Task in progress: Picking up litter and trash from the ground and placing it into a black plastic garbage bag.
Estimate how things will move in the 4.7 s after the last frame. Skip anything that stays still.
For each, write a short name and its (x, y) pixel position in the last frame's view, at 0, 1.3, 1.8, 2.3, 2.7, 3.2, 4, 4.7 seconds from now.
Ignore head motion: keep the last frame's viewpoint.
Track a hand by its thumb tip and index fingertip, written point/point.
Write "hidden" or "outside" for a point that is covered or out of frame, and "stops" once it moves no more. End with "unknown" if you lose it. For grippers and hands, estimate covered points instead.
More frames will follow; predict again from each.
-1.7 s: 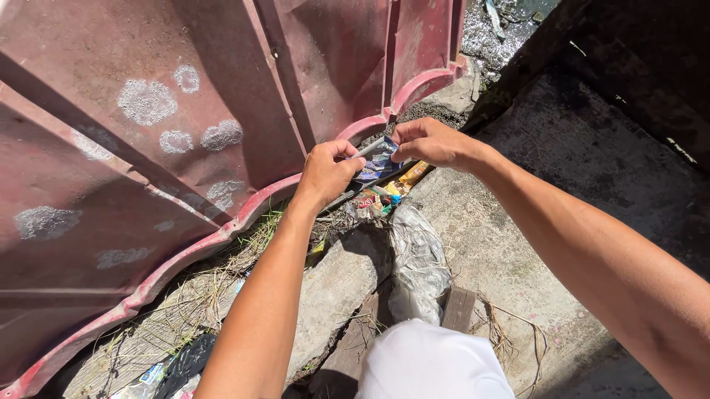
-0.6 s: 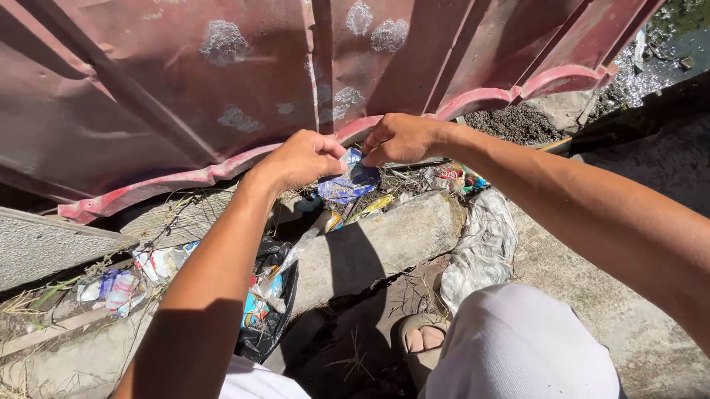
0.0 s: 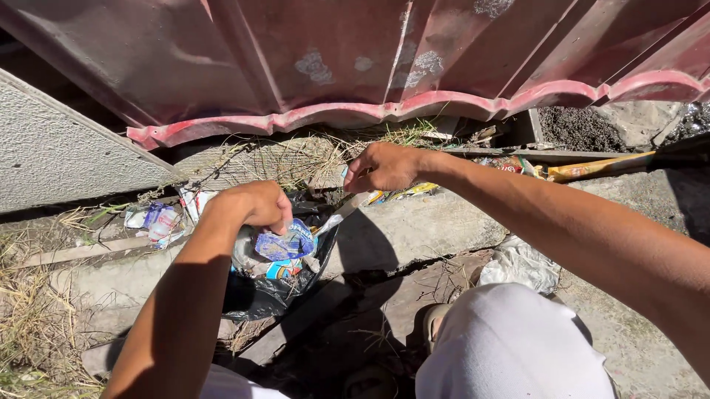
blue and silver wrapper: (285, 241) (236, 256) stops
left hand: (281, 229)/(287, 226) (443, 200)/(447, 186) (516, 209)/(522, 197) (532, 200)/(535, 189) (540, 188)/(543, 177) (550, 184)/(556, 169) (545, 178)/(549, 168) (537, 181)/(538, 170)
right hand: (352, 191)/(347, 191) (479, 188)/(467, 179) (574, 205)/(572, 198) (583, 202)/(580, 196) (580, 184)/(584, 170) (582, 174)/(583, 175) (571, 166)/(590, 188) (567, 168)/(572, 173)

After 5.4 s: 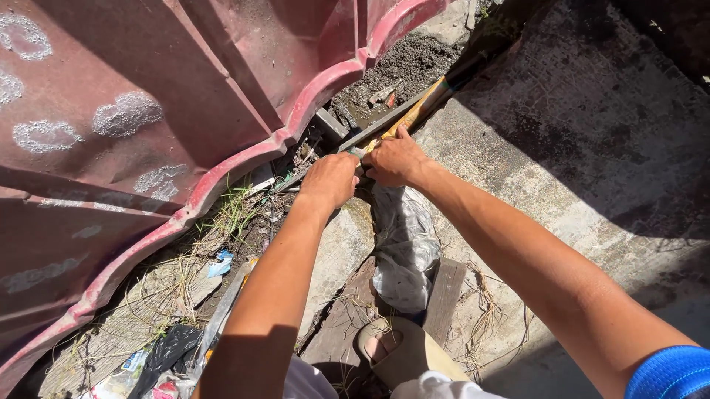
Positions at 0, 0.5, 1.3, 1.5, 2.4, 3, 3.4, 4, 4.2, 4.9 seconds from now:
long orange snack wrapper: (412, 114) (412, 114) (397, 136) (403, 127) (377, 123) (352, 145) (331, 167) (303, 202) (286, 212) (200, 328)
left hand: (355, 182)/(352, 170) (353, 180)/(352, 172) (358, 174)/(356, 161) (360, 168)/(359, 153) (348, 141)/(350, 131) (323, 159)/(323, 152) (300, 179)/(308, 170) (277, 219)/(280, 207) (262, 234)/(264, 223) (185, 346)/(176, 341)
right hand: (372, 178)/(374, 170) (376, 159)/(391, 156) (414, 116)/(451, 124) (429, 116)/(441, 121) (405, 100)/(392, 104) (365, 141)/(356, 133) (343, 163)/(346, 159) (318, 188)/(312, 187) (297, 204)/(291, 201) (211, 291)/(202, 288)

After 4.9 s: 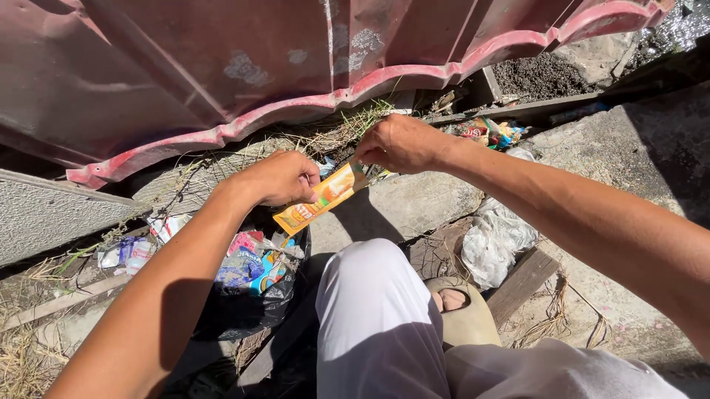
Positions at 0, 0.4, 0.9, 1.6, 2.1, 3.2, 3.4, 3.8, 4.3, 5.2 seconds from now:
long orange snack wrapper: (317, 199) (280, 222) (241, 259) (265, 247) stops
left hand: (316, 201)/(309, 193) (275, 227)/(265, 217) (221, 252)/(227, 251) (291, 205)/(281, 190) (363, 178)/(365, 177) (482, 165)/(477, 160) (482, 157)/(474, 157) (481, 155)/(471, 154) (472, 151)/(463, 152) (387, 164)/(392, 155)
right hand: (366, 164)/(357, 160) (365, 156)/(360, 153) (392, 146)/(387, 146) (415, 141)/(409, 141) (435, 145)/(420, 143) (509, 159)/(504, 150) (518, 154)/(507, 142) (501, 156)/(487, 139) (493, 152)/(481, 150) (409, 149)/(407, 142)

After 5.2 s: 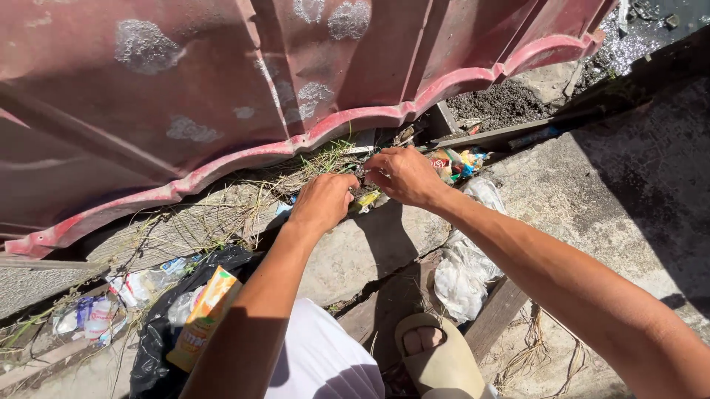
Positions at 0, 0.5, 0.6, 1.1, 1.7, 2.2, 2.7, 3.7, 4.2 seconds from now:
black plastic garbage bag: (183, 321) (184, 330) (179, 336) (188, 332) (222, 314) (304, 278) (337, 262) (363, 241) (363, 232)
left hand: (350, 195)/(355, 185) (249, 246)/(253, 233) (244, 257)/(245, 242) (221, 262)/(227, 254) (280, 242)/(276, 229) (327, 222)/(331, 205) (378, 207)/(375, 203) (395, 200)/(402, 190) (436, 177)/(438, 167)
right hand: (371, 177)/(368, 170) (286, 240)/(275, 234) (274, 250)/(265, 246) (254, 267)/(247, 262) (317, 237)/(309, 235) (392, 229)/(382, 218) (427, 225)/(423, 222) (472, 199)/(458, 187) (465, 177)/(458, 169)

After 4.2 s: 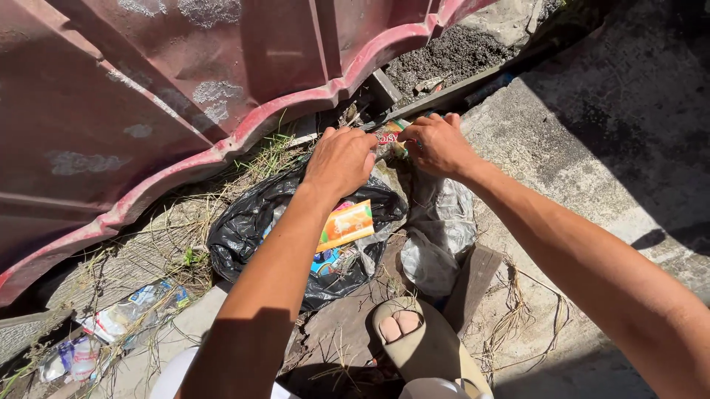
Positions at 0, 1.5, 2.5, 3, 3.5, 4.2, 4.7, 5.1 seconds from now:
green wrapper: hidden (383, 124) (394, 109) (393, 101) (388, 111) (302, 194) stops
left hand: (372, 158)/(372, 147) (368, 153)/(368, 148) (381, 137)/(381, 106) (372, 117)/(375, 107) (358, 128)/(365, 103) (278, 217)/(281, 204) (318, 194)/(323, 185) (314, 176)/(319, 165)
right hand: (411, 149)/(402, 141) (404, 135)/(401, 123) (429, 107)/(419, 100) (430, 101)/(416, 87) (417, 98)/(411, 90) (358, 183)/(346, 180) (354, 182)/(347, 166) (358, 153)/(360, 143)

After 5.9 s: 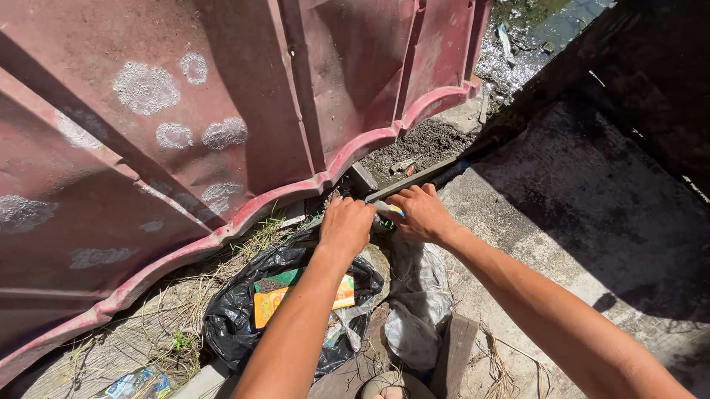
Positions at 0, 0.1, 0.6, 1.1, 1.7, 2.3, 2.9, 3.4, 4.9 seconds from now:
left hand: (361, 223)/(369, 216) (363, 221)/(369, 218) (365, 224)/(369, 218) (369, 226)/(376, 216) (363, 225)/(368, 220) (361, 224)/(367, 219) (347, 223)/(351, 220) (342, 225)/(346, 219) (352, 224)/(351, 183)
right hand: (387, 217)/(387, 202) (396, 216)/(393, 201) (401, 209)/(398, 206) (391, 214)/(396, 209) (392, 216)/(401, 218) (394, 220)/(410, 227) (382, 230)/(379, 231) (381, 233)/(363, 228) (376, 208)/(370, 188)

